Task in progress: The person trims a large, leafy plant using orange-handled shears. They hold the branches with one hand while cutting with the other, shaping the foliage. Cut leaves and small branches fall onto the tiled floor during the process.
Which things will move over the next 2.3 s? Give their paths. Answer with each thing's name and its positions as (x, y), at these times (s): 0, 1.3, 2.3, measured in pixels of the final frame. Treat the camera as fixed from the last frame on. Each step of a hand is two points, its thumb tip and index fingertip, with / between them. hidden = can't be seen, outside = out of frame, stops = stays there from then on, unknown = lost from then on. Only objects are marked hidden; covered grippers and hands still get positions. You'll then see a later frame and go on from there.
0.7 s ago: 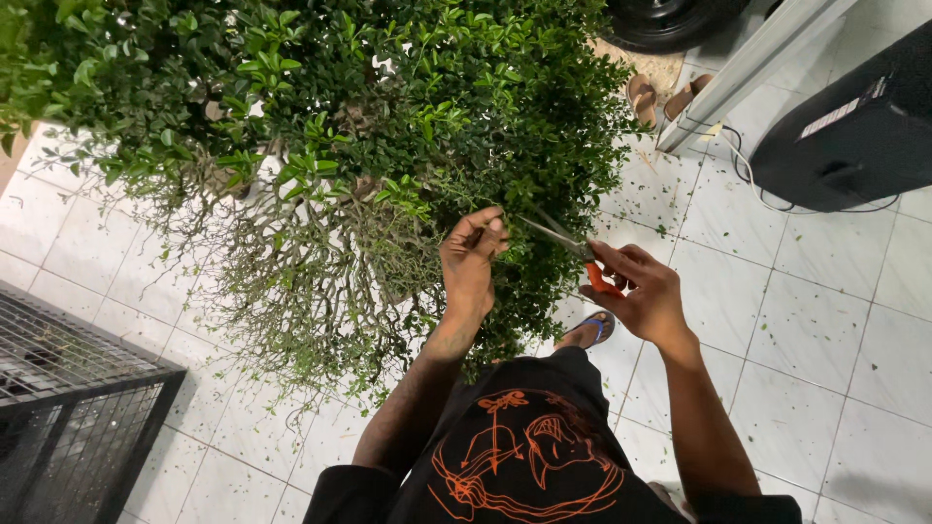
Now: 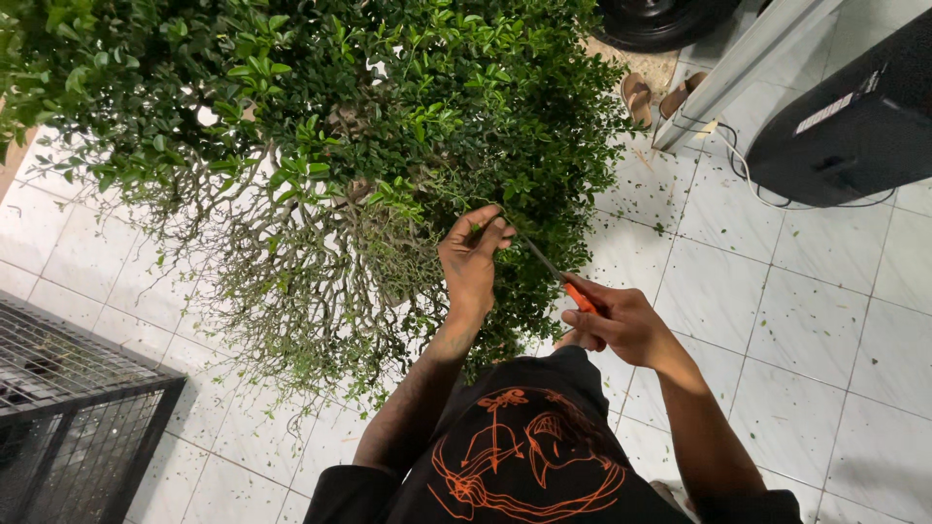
orange-handled shears: (564, 281) (560, 275) (540, 264)
left hand: (500, 219)/(495, 206) (485, 204)/(484, 200) (461, 212)/(467, 213)
right hand: (566, 316)/(559, 283) (554, 317)/(553, 273) (551, 305)/(540, 273)

